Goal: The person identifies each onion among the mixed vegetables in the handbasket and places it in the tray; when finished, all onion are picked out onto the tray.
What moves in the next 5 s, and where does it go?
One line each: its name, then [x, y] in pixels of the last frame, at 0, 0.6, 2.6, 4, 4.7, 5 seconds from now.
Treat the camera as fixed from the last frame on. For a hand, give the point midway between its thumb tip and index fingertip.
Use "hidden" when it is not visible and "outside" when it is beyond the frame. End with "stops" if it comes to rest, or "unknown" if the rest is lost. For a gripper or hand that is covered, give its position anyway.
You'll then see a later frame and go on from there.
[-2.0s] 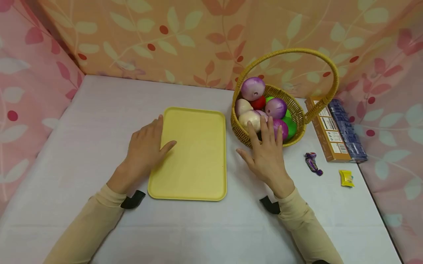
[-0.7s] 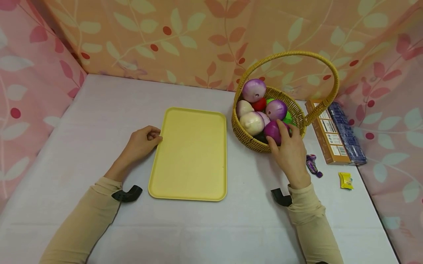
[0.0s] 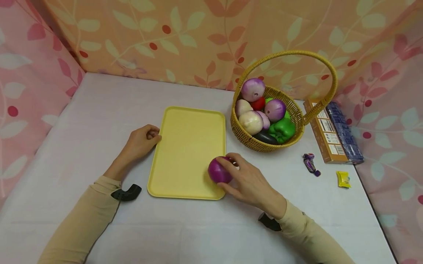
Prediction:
dark purple onion: [220, 170] [214, 185] stops
large white onion: [251, 122] [251, 122] [240, 131] [214, 158] stops
right hand: [217, 173] [209, 188] [242, 129] [225, 145] [258, 118] [258, 120]

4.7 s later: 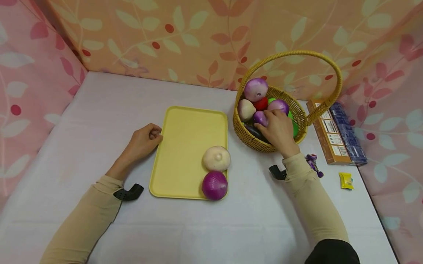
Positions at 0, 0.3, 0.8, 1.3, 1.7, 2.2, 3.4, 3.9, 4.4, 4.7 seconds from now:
flat purple-white onion: [261, 119] [261, 119] [240, 120] [217, 134] stops
pale purple onion: [278, 108] [278, 108] [278, 108] [278, 108] [278, 108] [278, 108] [254, 107] [190, 170] [187, 184] [187, 184]
right hand: [260, 118] [261, 120] [243, 121] [219, 136] [219, 137] [234, 125] [254, 109] [192, 172] [188, 187] [188, 186]

